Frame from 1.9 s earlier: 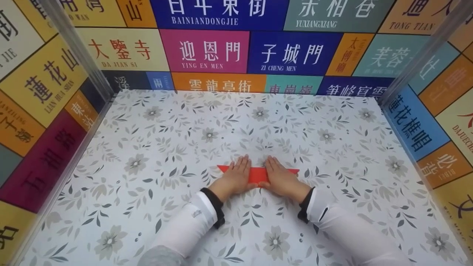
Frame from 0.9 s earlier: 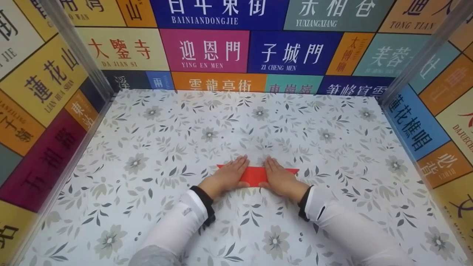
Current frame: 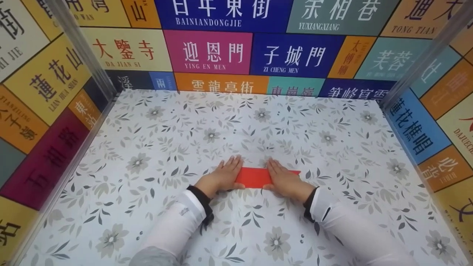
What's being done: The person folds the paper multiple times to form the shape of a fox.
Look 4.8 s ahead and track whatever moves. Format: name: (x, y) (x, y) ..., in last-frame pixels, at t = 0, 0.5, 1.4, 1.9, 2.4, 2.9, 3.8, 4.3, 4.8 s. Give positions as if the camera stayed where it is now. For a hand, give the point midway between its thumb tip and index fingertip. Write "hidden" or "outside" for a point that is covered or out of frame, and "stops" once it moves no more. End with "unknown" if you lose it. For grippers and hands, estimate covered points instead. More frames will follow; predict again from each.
right hand: (270, 171) (278, 172) (280, 172) unknown

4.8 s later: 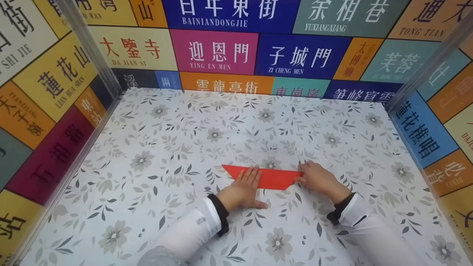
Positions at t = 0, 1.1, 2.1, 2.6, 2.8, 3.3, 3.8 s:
right hand: (301, 171) (301, 172) (295, 172) (286, 176) (283, 178) (278, 179) (274, 182)

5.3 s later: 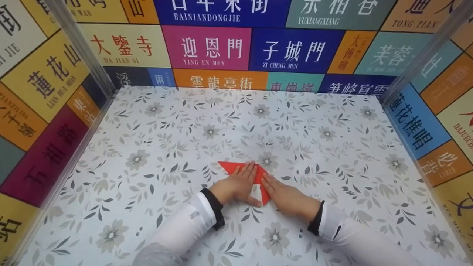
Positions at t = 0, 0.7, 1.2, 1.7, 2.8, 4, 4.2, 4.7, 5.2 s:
right hand: (275, 187) (274, 186) (274, 187) (274, 187) (270, 183) (270, 172) (274, 177) (286, 187) (278, 174)

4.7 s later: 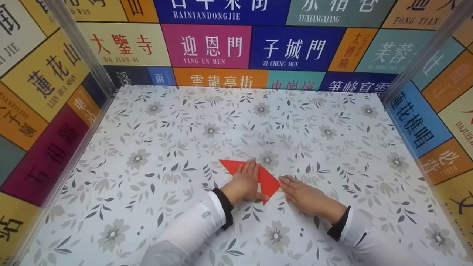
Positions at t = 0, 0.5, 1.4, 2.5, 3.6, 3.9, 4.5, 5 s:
red origami paper: (262, 177) (262, 176) (259, 177) (254, 174) stops
right hand: (286, 185) (279, 173) (263, 173) (262, 174) unknown

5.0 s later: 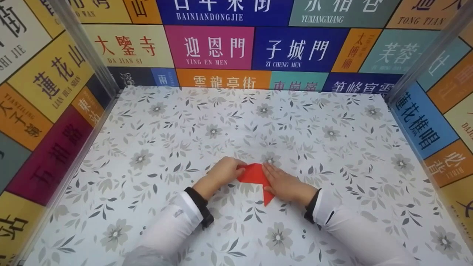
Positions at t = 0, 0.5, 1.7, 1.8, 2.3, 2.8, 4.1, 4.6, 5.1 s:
red origami paper: (256, 176) (259, 178) (262, 180) stops
left hand: (251, 165) (257, 168) (263, 181) (263, 182) (262, 184) (266, 189) (264, 172) stops

